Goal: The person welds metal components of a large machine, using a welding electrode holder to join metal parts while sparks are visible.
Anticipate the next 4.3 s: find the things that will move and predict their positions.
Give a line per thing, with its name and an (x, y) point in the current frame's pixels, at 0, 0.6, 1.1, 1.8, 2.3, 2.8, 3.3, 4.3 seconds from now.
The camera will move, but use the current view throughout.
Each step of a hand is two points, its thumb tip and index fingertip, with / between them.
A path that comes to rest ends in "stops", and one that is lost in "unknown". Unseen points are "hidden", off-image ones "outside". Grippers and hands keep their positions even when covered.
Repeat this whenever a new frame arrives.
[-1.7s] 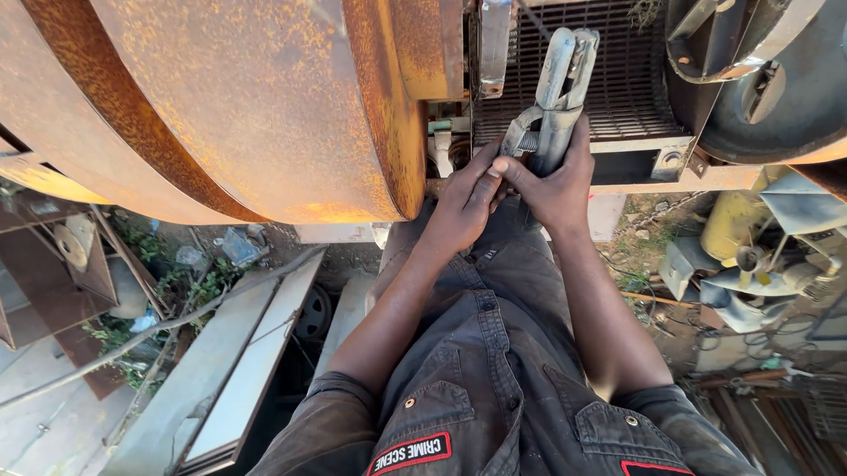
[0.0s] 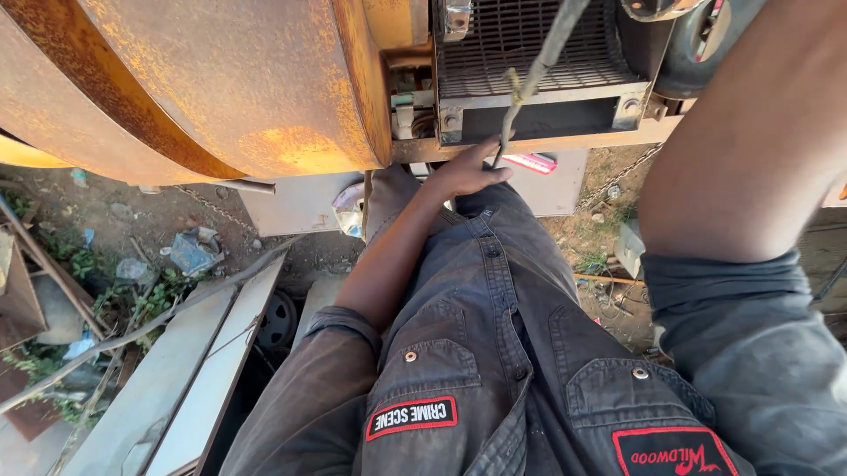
welding electrode holder: hidden (694, 17) (553, 6) (640, 18) (632, 81) (558, 24) outside outside
grey welding cable with yellow tape: (519, 95) (468, 103) (472, 118) (485, 7) (436, 25) (398, 40) (411, 83) (416, 12)
left hand: (512, 171)/(508, 133) (459, 168)/(457, 173) (462, 150)/(457, 153) (462, 40)/(463, 40) unknown
right hand: (798, 40)/outside (624, 45)/outside (501, 42)/(548, 4) (582, 38)/outside (606, 96)/(677, 50) (504, 48)/(565, 0) (478, 15)/outside outside

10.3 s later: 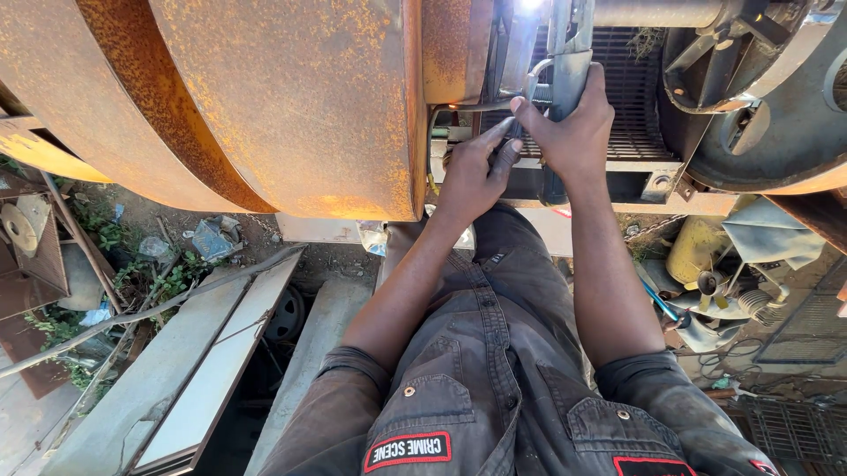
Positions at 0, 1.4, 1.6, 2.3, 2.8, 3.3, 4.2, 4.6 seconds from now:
welding electrode holder: (568, 79) (564, 76) (562, 77) (562, 77) (560, 75) stops
left hand: (519, 142)/(513, 119) (516, 139)/(510, 115) (515, 139)/(509, 114) (514, 135)/(508, 111) (510, 130)/(507, 104) stops
right hand: (519, 96)/(560, 71) (516, 95)/(554, 73) (514, 95)/(552, 75) (513, 92)/(556, 73) (509, 88)/(558, 72) (508, 86)/(557, 68) (538, 93)/(550, 73) (553, 91)/(546, 81)

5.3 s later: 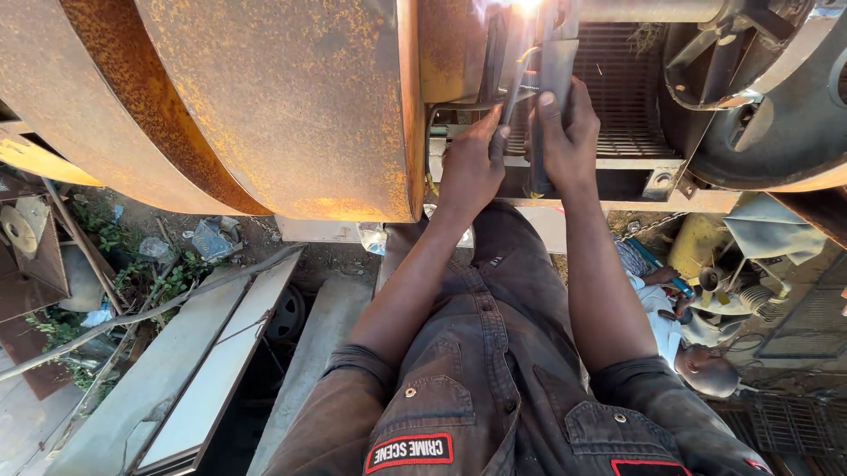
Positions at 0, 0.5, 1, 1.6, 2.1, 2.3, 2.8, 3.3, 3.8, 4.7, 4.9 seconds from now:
welding electrode holder: (555, 69) (554, 68) (556, 67) (550, 64) (547, 63) (544, 62) (540, 64) (539, 63) (542, 63) (535, 79) (590, 76)
left hand: (503, 128)/(498, 104) (502, 126)/(498, 104) (504, 125)/(498, 101) (502, 120)/(497, 100) (500, 121)/(496, 100) (498, 120)/(494, 101) (497, 120)/(497, 98) (497, 119)/(494, 105) (499, 120)/(497, 97) (514, 117)/(504, 90) (551, 128)/(538, 92)
right hand: (545, 91)/(544, 78) (545, 89)/(544, 79) (547, 88)/(562, 68) (540, 85)/(559, 70) (540, 88)/(558, 75) (536, 90)/(555, 77) (533, 89)/(555, 75) (531, 90)/(558, 72) (533, 90)/(559, 72) (548, 92)/(536, 86) (589, 103)/(575, 81)

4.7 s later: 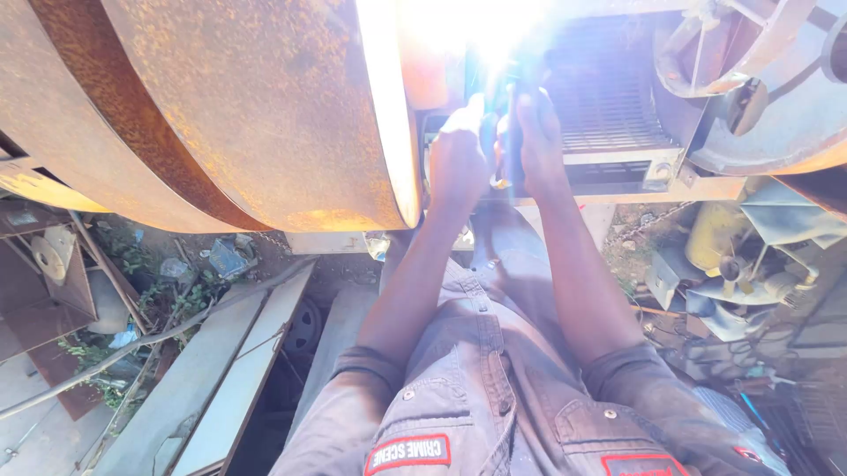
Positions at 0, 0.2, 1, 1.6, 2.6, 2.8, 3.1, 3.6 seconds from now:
welding electrode holder: (513, 82) (564, 75) (589, 128) (645, 138) (588, 199) (601, 213) (712, 268) (688, 270)
grey welding cable with yellow tape: (452, 114) (452, 114) (452, 114) (452, 114) (452, 114) (452, 114) (543, 193) (621, 204)
left hand: (495, 121)/(484, 95) (528, 129)/(513, 95) (556, 216)/(549, 181) (533, 209)/(536, 187) (537, 210)/(540, 192) (530, 210)/(534, 194) (522, 197)/(531, 181) (500, 183)/(499, 178)
right hand: (527, 94)/(518, 88) (567, 101)/(553, 81) (550, 175)/(554, 145) (604, 172)/(635, 172) (586, 208)/(562, 198) (608, 226)/(590, 201) (741, 302)/(718, 249) (711, 298)/(712, 271)

